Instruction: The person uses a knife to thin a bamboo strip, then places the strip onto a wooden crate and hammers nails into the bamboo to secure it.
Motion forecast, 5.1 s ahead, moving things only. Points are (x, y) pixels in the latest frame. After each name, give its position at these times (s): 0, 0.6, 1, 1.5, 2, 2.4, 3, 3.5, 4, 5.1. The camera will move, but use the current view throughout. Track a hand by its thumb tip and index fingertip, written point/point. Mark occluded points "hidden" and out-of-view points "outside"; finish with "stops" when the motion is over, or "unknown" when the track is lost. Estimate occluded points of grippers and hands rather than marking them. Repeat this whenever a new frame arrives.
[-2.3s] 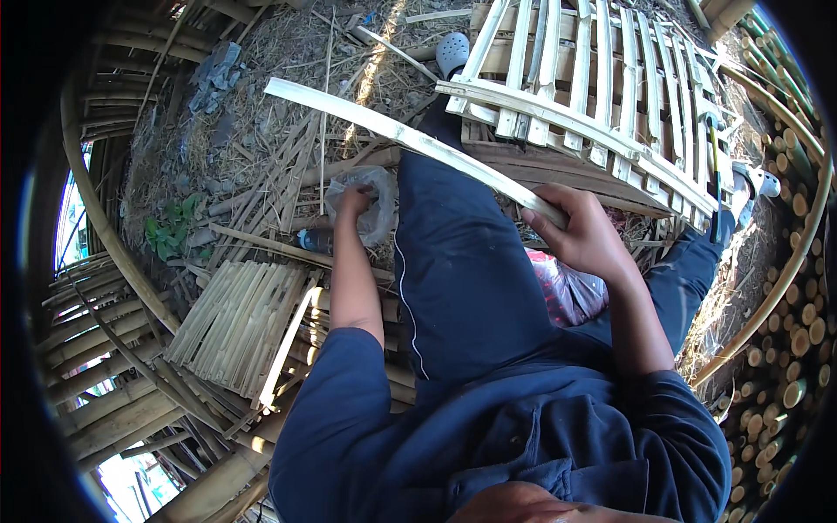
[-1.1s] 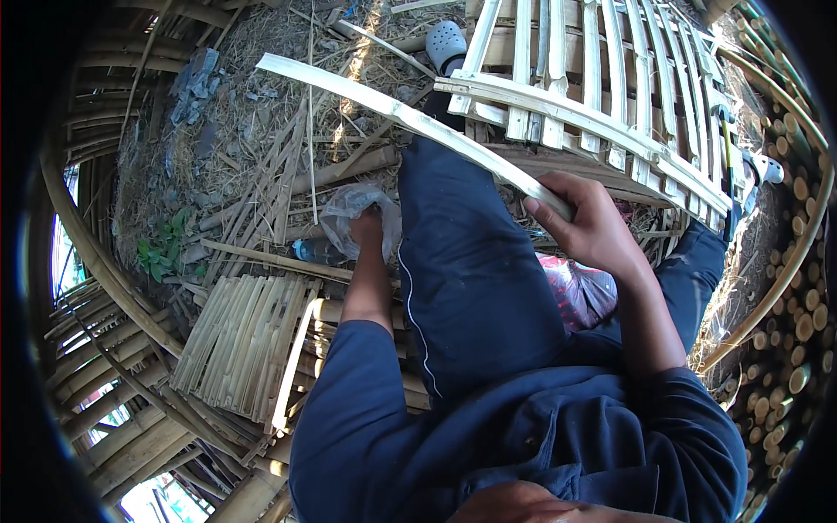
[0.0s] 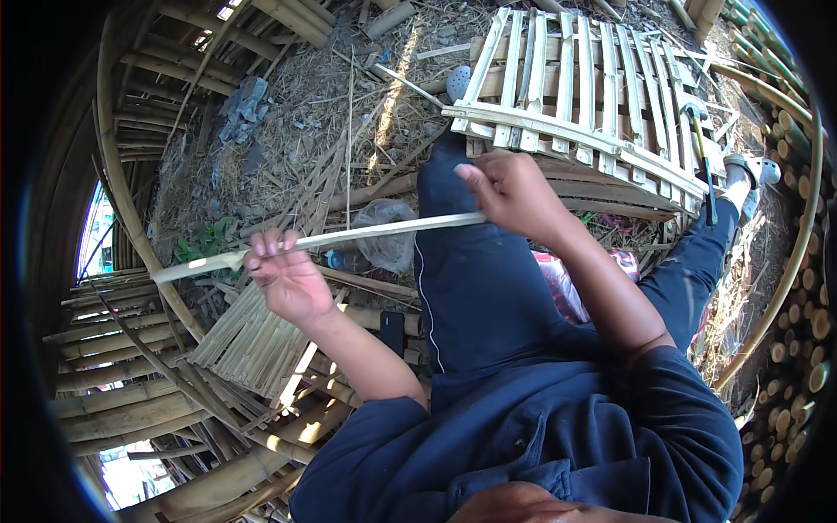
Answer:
long thin bamboo strip: (320, 239) (271, 265) (269, 286) (277, 280) (284, 275) (287, 278) (291, 268) (345, 188) (545, 50) (483, 80)
left hand: (263, 269)/(259, 269) (235, 297)/(236, 290) (239, 308)/(241, 301) (244, 307)/(246, 292) (253, 295)/(257, 286) (248, 304)/(248, 292) (241, 313)/(240, 299) (255, 234)/(257, 228) (489, 23)/(491, 26) (405, 80)/(411, 82)
right hand: (465, 185)/(478, 188) (462, 264)/(443, 222) (492, 227)/(516, 206) (456, 215)/(447, 178) (485, 225)/(501, 174) (467, 263)/(450, 226) (475, 241)/(482, 185) (474, 249)/(475, 204) (567, 216)/(554, 203) (646, 135)/(647, 135)

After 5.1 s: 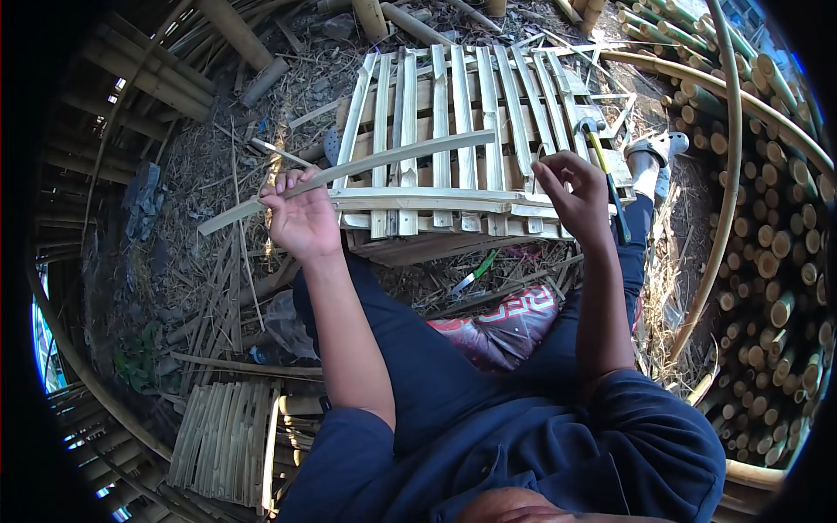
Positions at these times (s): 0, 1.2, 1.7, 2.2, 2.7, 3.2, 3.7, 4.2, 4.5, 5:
long thin bamboo strip: (343, 170) (481, 168) (478, 180) (473, 184) (470, 186) (469, 185) (461, 179) (455, 159) (452, 162) (447, 181)
left hand: (262, 196)/(269, 195) (308, 184)/(307, 180) (327, 182)/(325, 181) (324, 182)/(321, 180) (319, 185)/(316, 183) (316, 186)/(315, 184) (300, 174)/(304, 174) (290, 170)/(294, 166) (294, 171)/(298, 170) (298, 181)/(302, 183)
right hand: (533, 180)/(535, 177) (620, 175)/(610, 184) (606, 179)/(599, 185) (602, 184)/(604, 188) (592, 189)/(607, 191) (594, 185)/(602, 185) (596, 190)/(598, 183) (611, 178)/(607, 180) (606, 179)/(606, 179) (522, 170)/(526, 155)

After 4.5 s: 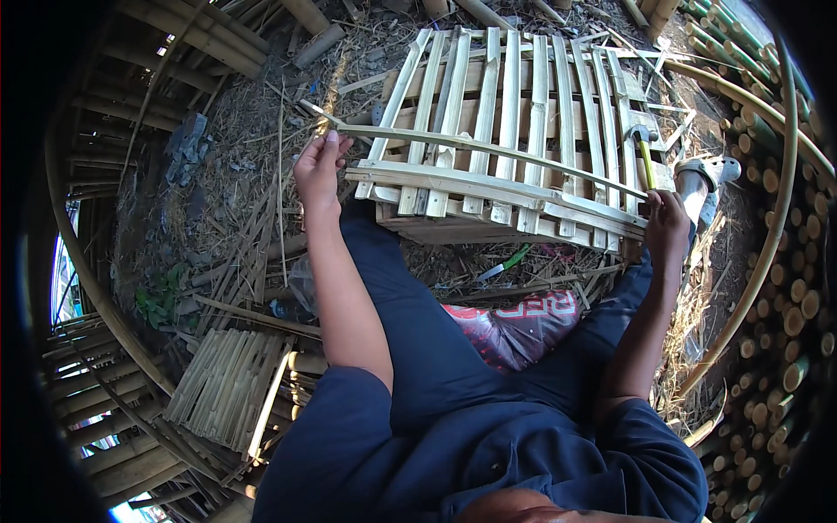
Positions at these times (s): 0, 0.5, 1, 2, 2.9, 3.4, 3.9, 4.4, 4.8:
long thin bamboo strip: (494, 148) (489, 167) (511, 170) (519, 171) (506, 169) (507, 170) (497, 154) (500, 158) (493, 165)
left hand: (334, 135)/(338, 135) (337, 146)/(341, 148) (355, 147)/(363, 148) (376, 154)/(374, 149) (369, 148)/(369, 144) (372, 151)/(370, 146) (350, 144)/(352, 135) (361, 141)/(366, 137) (357, 143)/(360, 137)
right hand: (652, 195)/(652, 194) (565, 169)/(572, 153) (422, 155)/(401, 153) (440, 164)/(409, 162) (614, 208)/(634, 184) (615, 206)/(625, 185) (631, 183)/(631, 182) (620, 191)/(632, 185) (609, 195)/(611, 183)

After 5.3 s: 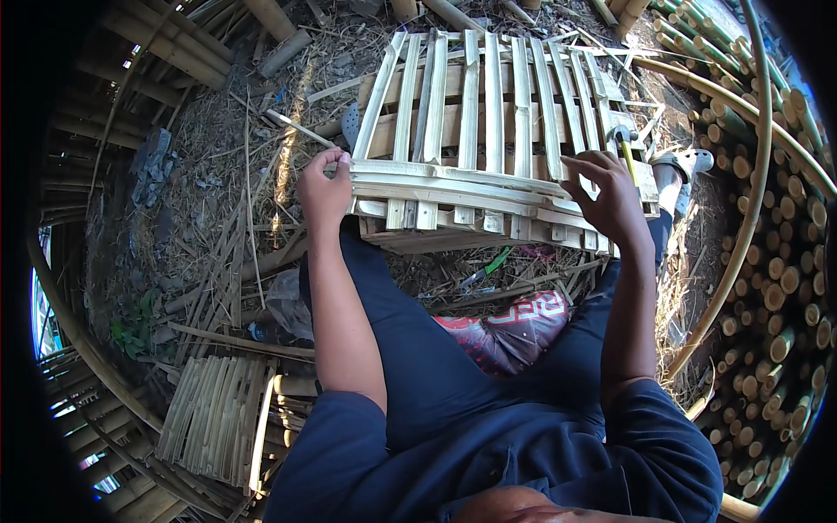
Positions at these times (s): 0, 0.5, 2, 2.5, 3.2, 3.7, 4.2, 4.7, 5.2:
long thin bamboo strip: (481, 177) (483, 174) (484, 151) stops
right hand: (565, 184)/(562, 168) (466, 176)/(456, 170) (496, 154)/(482, 151) (506, 158)/(485, 154) (509, 166)/(484, 161) (511, 164)/(486, 162) (503, 161)/(486, 160) stops

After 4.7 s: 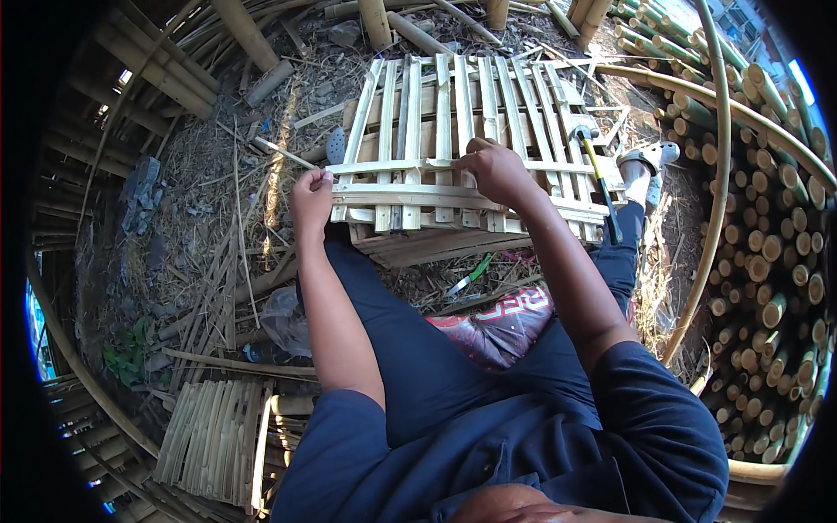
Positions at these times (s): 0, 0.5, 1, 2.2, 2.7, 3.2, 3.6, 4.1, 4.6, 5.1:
black smartphone: hidden hidden hidden hidden hidden hidden hidden (325, 414) (318, 418) (263, 515)
small metal nail: hidden hidden hidden hidden hidden (521, 226) (367, 292) (320, 404) (327, 398) (337, 372)
left hand: (326, 174)/(326, 175) (325, 170)/(325, 172) (321, 168)/(318, 168) (456, 177)/(465, 175) (521, 232)/(527, 222) (519, 225)/(521, 222) (304, 289)/(302, 266) (344, 414)/(311, 409) (341, 412)/(314, 410) (288, 407)/(280, 344)
right hand: (479, 168)/(457, 167) (479, 174)/(458, 170) (471, 171)/(459, 164) (515, 212)/(509, 222) (523, 230)/(513, 239) (522, 230)/(512, 243) (379, 299)/(379, 307) (327, 405)/(336, 407) (334, 399)/(344, 404) (344, 378)/(351, 382)

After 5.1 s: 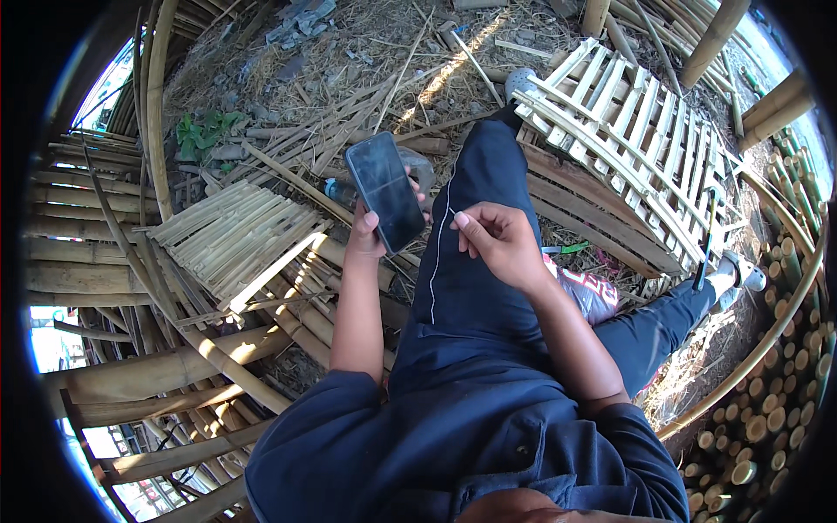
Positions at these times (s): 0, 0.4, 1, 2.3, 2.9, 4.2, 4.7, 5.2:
black smartphone: (386, 192) (398, 213) (385, 201) (356, 273) (347, 277) stops
small metal nail: (452, 212) (465, 204) (466, 207) hidden (437, 220) hidden hidden hidden
left hand: (376, 216)/(401, 170) (360, 247)/(434, 188) (379, 231)/(402, 183) (367, 290)/(340, 275) (368, 225)/(355, 214) (648, 219)/(647, 207) (631, 240)/(630, 233) (632, 242)/(632, 237)
right hand: (458, 219)/(454, 231) (472, 213)/(466, 223) (474, 215)/(466, 226) unknown

